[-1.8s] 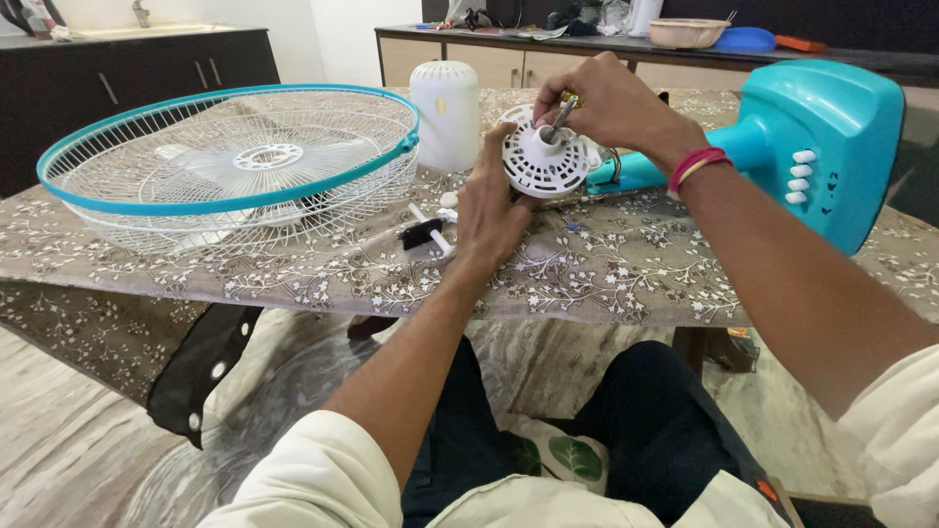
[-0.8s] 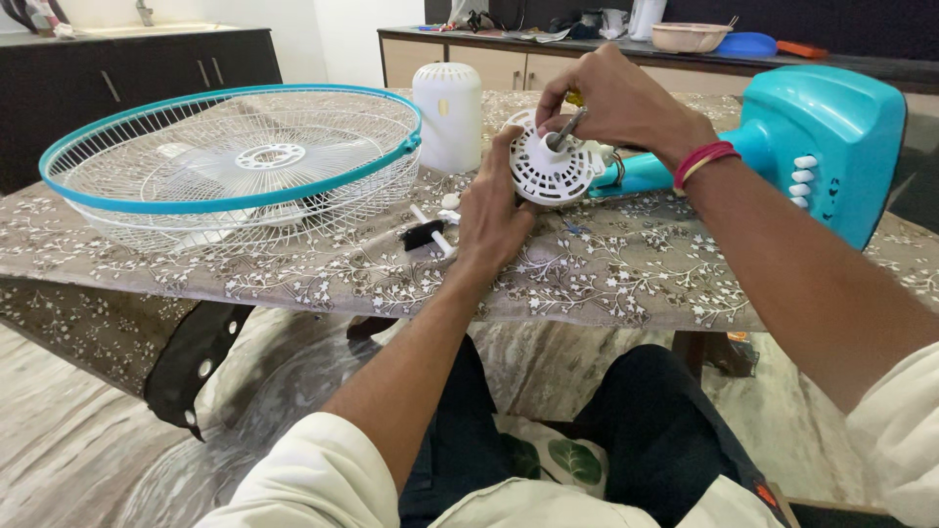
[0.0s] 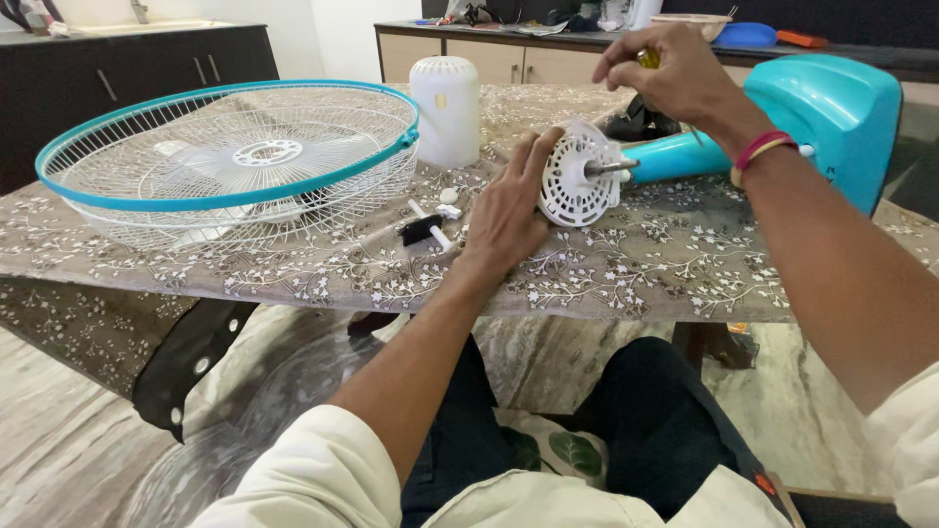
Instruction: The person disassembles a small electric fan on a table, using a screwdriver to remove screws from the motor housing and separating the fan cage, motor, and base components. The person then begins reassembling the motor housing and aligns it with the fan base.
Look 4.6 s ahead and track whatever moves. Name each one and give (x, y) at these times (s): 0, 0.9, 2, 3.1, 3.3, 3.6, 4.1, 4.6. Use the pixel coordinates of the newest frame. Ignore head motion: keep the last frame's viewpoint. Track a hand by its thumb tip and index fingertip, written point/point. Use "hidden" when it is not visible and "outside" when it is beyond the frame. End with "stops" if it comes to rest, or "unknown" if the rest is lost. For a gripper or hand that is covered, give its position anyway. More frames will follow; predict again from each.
fan motor with white perforated plate: (575, 176) (577, 193) (572, 199) (598, 111) (596, 115) (584, 120) (571, 173) (593, 157)
yellow screwdriver: (647, 59) (645, 92) (635, 144) hidden hidden (630, 160) (663, 216) (672, 193)
teal fan base: (807, 135) (807, 135) (807, 135) (813, 150) (816, 152) (819, 146) stops
left hand: (567, 211)/(552, 126) (513, 171)/(523, 135) (428, 172)/(423, 174) (530, 76)/(521, 77) (526, 65)/(532, 71) (529, 47)/(533, 56) (563, 75)/(566, 87) (547, 60)/(553, 73)
right hand: (612, 80)/(602, 75) (589, 122)/(596, 107) (599, 196)/(584, 145) (564, 169)/(629, 79) (560, 170)/(627, 73) (563, 182)/(624, 109) (614, 176)/(627, 177) (629, 204)/(622, 145)

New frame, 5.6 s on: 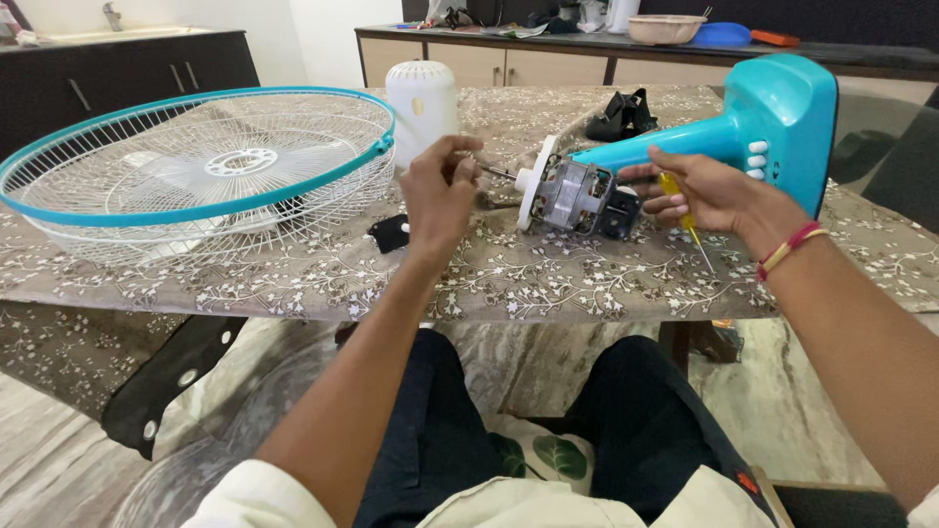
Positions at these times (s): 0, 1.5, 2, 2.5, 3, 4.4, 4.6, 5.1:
yellow screwdriver: (681, 210) hidden (666, 236) stops
black gearbox cover with white knob: (390, 233) (616, 225) (620, 230) (528, 230) (517, 216) (536, 211) (536, 207) (527, 221)
small white gear: (429, 201) (429, 201) (429, 201) (429, 201) hidden (505, 180) (491, 178) (521, 271)
left hand: (469, 162)/(474, 148) (563, 184)/(551, 190) (607, 248)/(591, 244) (396, 198)/(417, 195) (448, 187)/(437, 194) (497, 168)/(500, 180) (480, 172)/(495, 171) (503, 248)/(503, 230)
right hand: (651, 152)/(621, 180) (590, 275)/(613, 220) (596, 277)/(621, 235) (518, 299)/(542, 219) (515, 280)/(529, 204) (531, 281)/(538, 210) (534, 275)/(540, 206) (527, 276)/(535, 220)

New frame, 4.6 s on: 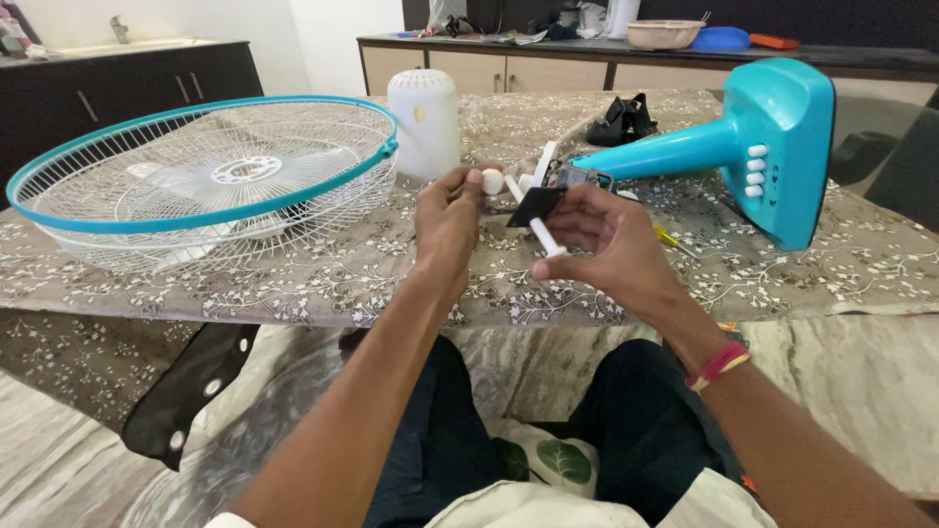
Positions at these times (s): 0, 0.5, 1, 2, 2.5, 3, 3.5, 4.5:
black gearbox cover with white knob: (536, 208) (527, 223) (563, 216) (586, 192) (614, 236) (624, 222) stops
small white gear: (491, 182) (522, 273) (517, 239) (565, 213) hidden hidden hidden hidden
left hand: (480, 176)/(496, 175) (504, 251)/(504, 233) (523, 251)/(508, 227) (574, 216)/(576, 168) (605, 251)/(595, 230) (610, 238)/(601, 220) (600, 236)/(589, 225) (602, 234)/(592, 224)
right hand: (534, 276)/(540, 209) (528, 278)/(535, 222) (575, 259)/(563, 217) (555, 263)/(599, 172) (589, 291)/(625, 232) (607, 263)/(637, 229) (601, 272)/(620, 242) (599, 273)/(623, 242)

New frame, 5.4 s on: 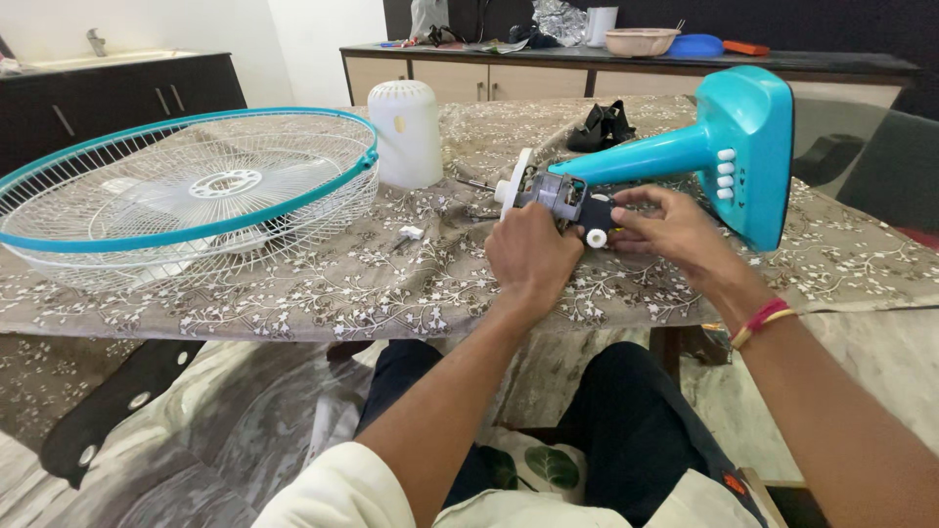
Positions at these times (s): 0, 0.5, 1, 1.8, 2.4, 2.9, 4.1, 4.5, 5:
fan motor with white perforated plate: (552, 195) (561, 198) (528, 168) (553, 194) (555, 199) (555, 198) (549, 206) stops
left hand: (582, 230)/(547, 235) (547, 166)/(564, 192) (492, 153)/(569, 154) (596, 210)/(593, 181) (589, 208)/(594, 197) (595, 207)/(594, 192) (477, 205)/(473, 193) (416, 228)/(410, 214) (427, 226)/(428, 180)
right hand: (619, 215)/(615, 207) (620, 194)/(624, 190) (575, 217)/(572, 196) (616, 210)/(627, 213) (616, 208)/(630, 194) (618, 214)/(615, 204) (609, 224)/(611, 208) (609, 238)/(608, 211) (585, 266)/(598, 192)

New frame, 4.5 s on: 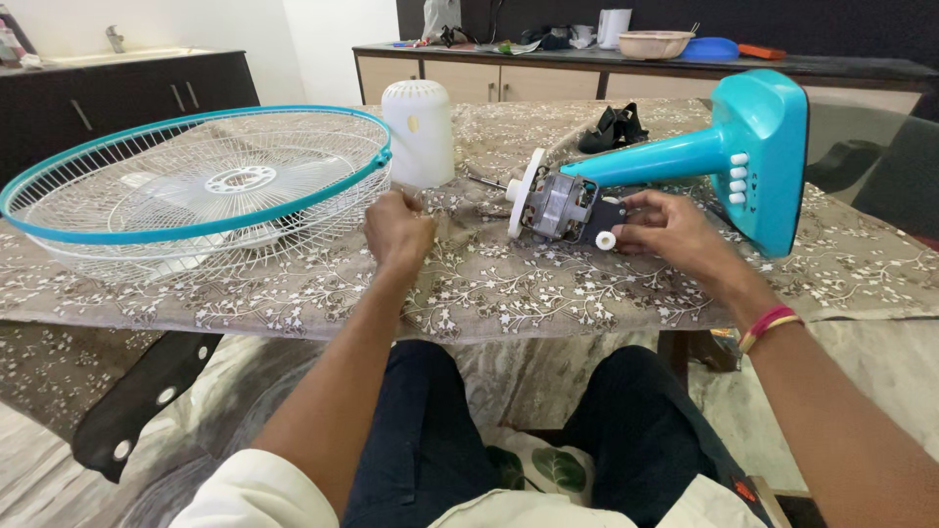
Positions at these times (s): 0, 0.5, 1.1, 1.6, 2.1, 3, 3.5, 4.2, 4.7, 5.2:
fan motor with white perforated plate: (556, 204) (556, 202) (549, 176) (523, 166) (525, 199) (485, 196) (488, 196) (530, 170) (523, 197) (523, 206)
black gearbox cover with white knob: (603, 224) (603, 223) (600, 166) (510, 109) (489, 151) (449, 162) (454, 149) hidden hidden hidden
white motor housing cover: (418, 133) (418, 133) (418, 133) (418, 133) (418, 133) (418, 133) (390, 110) (456, 104) (487, 138) (485, 157)
teal fan base: (744, 155) (744, 155) (751, 152) (751, 141) (754, 150) (750, 131) (750, 131) (747, 153) (765, 158) (770, 157)
left hand: (424, 224)/(418, 210) (435, 222)/(436, 176) (532, 225)/(499, 135) (530, 171)/(517, 185) (514, 166)/(514, 198) (413, 66)/(365, 47) (405, 73)/(350, 41) (407, 48)/(424, 85) (453, 93)/(473, 135) (445, 132)/(484, 155)
right hand: (617, 236)/(617, 209) (592, 264)/(607, 190) (604, 194)/(625, 137) (540, 90)/(523, 82) (550, 167)/(512, 133) (483, 238)/(484, 146) (474, 232)/(501, 148) (518, 210)/(540, 125) (509, 233)/(518, 151) (545, 209)/(498, 176)

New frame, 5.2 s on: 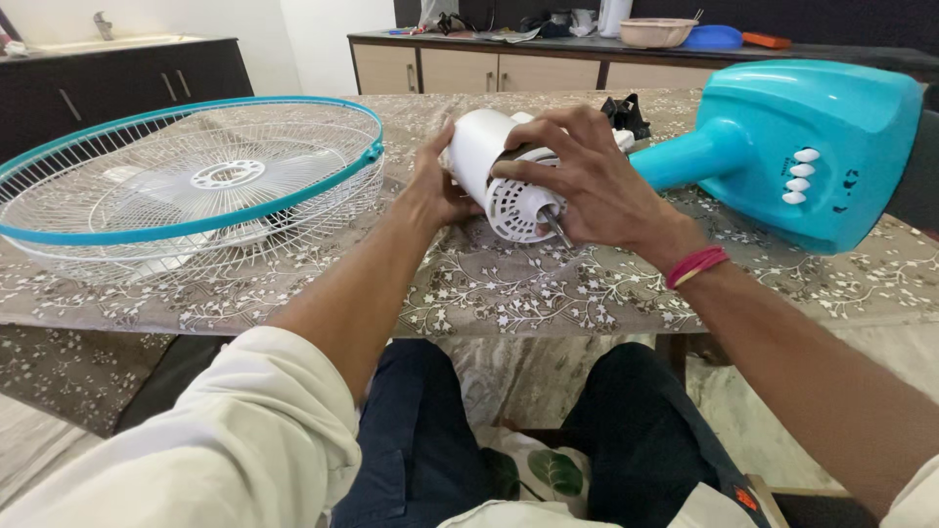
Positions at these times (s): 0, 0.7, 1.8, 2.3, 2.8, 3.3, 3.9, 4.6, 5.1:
fan motor with white perforated plate: (525, 202) (534, 187) (507, 166) (513, 156) (507, 171) (509, 178) (510, 182) (499, 180) (489, 180)
white motor housing cover: (486, 151) (485, 156) (460, 153) (466, 143) (471, 144) (472, 148) (473, 152) (463, 150) (452, 155)
left hand: (444, 124)/(485, 149) (441, 128)/(485, 145) (452, 128)/(509, 129) (448, 139)/(482, 157) (473, 138)/(476, 123) (480, 139)/(483, 132) (503, 156)/(494, 132) (481, 153)/(453, 153) (463, 152)/(480, 154)
right hand: (549, 206)/(499, 171) (514, 227)/(508, 133) (491, 200)/(515, 108) (493, 189)/(519, 108) (492, 203)/(505, 115) (486, 210)/(506, 121) (489, 218)/(509, 126) (506, 179)/(524, 117) (530, 169)/(517, 135)

